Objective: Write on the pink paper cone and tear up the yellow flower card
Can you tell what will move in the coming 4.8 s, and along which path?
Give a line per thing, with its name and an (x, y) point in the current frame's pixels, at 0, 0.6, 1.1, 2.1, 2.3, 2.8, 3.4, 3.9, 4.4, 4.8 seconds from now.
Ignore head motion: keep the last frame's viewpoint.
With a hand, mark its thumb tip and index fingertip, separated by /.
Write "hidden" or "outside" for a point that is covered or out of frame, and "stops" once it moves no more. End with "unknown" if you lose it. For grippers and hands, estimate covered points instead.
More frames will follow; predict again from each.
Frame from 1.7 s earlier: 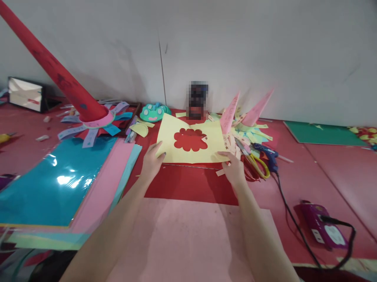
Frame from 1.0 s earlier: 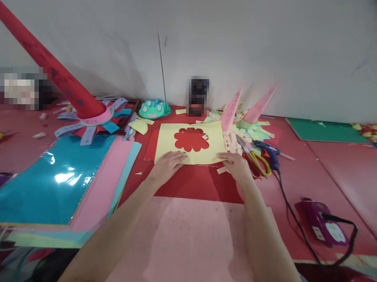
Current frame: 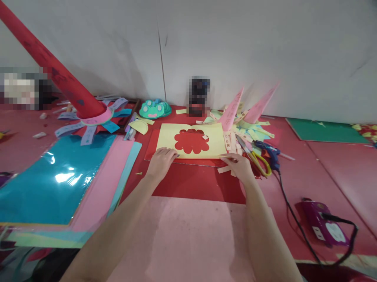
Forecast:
left hand: (177, 154)/(177, 156) (194, 168)/(199, 153) (171, 150)/(168, 153) (162, 149)/(160, 145) (160, 147)/(160, 144) (160, 147)/(159, 144) (159, 150)/(161, 145) (183, 165)/(183, 150) (177, 159)/(181, 148) (173, 157)/(178, 147)
right hand: (221, 157)/(221, 157) (219, 153)/(223, 156) (220, 153)/(223, 156) (219, 151)/(224, 153) stops

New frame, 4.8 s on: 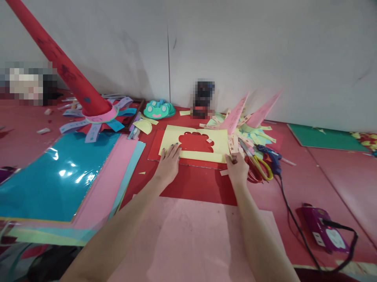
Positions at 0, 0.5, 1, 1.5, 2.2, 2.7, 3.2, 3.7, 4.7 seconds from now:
right hand: (227, 154)/(229, 157) (226, 154)/(228, 157) (226, 155)/(229, 157) (226, 155)/(228, 157) (227, 154)/(230, 150) (176, 175)/(182, 157) (189, 174)/(196, 160) (199, 167)/(196, 160) (199, 167)/(197, 160)

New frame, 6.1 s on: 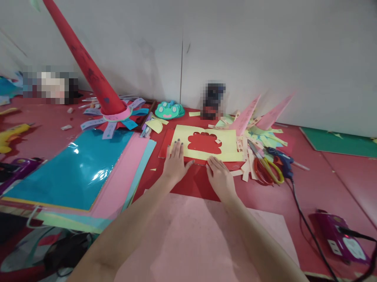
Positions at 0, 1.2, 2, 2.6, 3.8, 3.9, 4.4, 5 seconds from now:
left hand: (194, 160)/(184, 144) (202, 171)/(203, 157) (202, 170)/(202, 156) (202, 170)/(206, 158) (200, 167)/(204, 156) (201, 168)/(204, 156) (201, 168)/(202, 156) (202, 171)/(201, 156)
right hand: (209, 166)/(207, 159) (209, 168)/(222, 160) (221, 165)/(229, 160) (203, 170)/(207, 158) (201, 171)/(204, 157) (202, 169)/(203, 157) (206, 167)/(203, 153) (206, 171)/(202, 154)

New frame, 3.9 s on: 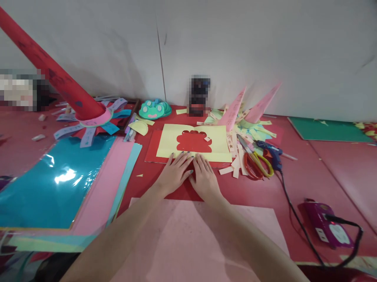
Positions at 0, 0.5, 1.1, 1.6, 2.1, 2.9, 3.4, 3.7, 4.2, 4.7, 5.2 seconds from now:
left hand: (190, 169)/(193, 157) (190, 170)/(191, 156) (191, 173)/(190, 156) (191, 173)/(189, 155) (192, 172)/(190, 156) (191, 172)/(191, 158) (181, 165)/(182, 152) (179, 163)/(179, 151) (186, 172)/(189, 160) (186, 170)/(188, 163) (187, 172)/(190, 158)

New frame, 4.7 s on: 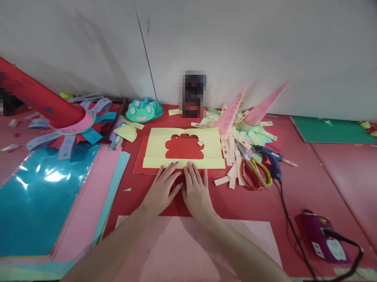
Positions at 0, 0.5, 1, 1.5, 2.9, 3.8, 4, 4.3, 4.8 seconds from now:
left hand: (179, 184)/(182, 173) (180, 185)/(184, 169) (179, 184)/(183, 171) (178, 183)/(180, 165) unknown
right hand: (187, 183)/(185, 167) (187, 184)/(185, 167) (186, 184)/(184, 167) (185, 184)/(183, 166) (196, 177)/(206, 159) (200, 177)/(216, 162) (200, 177)/(216, 162) (201, 176)/(216, 162) (198, 175)/(193, 168)

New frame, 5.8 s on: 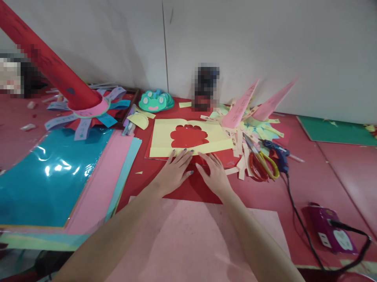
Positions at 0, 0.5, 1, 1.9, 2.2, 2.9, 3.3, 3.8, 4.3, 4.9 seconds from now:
yellow card with flower cutout: (190, 137) (189, 138) (190, 138) (198, 131) (190, 133) (197, 139) (195, 139) (196, 139) (201, 134) (200, 136)
left hand: (193, 171)/(195, 157) (193, 172)/(195, 157) (193, 172)/(196, 156) (173, 152)/(169, 138) (170, 149)/(154, 129) (163, 148)/(152, 134) (160, 147)/(149, 133) (161, 147)/(161, 138) (165, 146)/(161, 137) (164, 147)/(158, 135)
right hand: (198, 165)/(197, 153) (210, 158)/(210, 150) (226, 152)/(233, 140) (224, 154)/(222, 144) (221, 156)/(218, 143) (225, 152)/(220, 152) (230, 151)/(233, 145) (231, 150)/(231, 146) (234, 149)/(234, 148) (232, 150)/(233, 150)

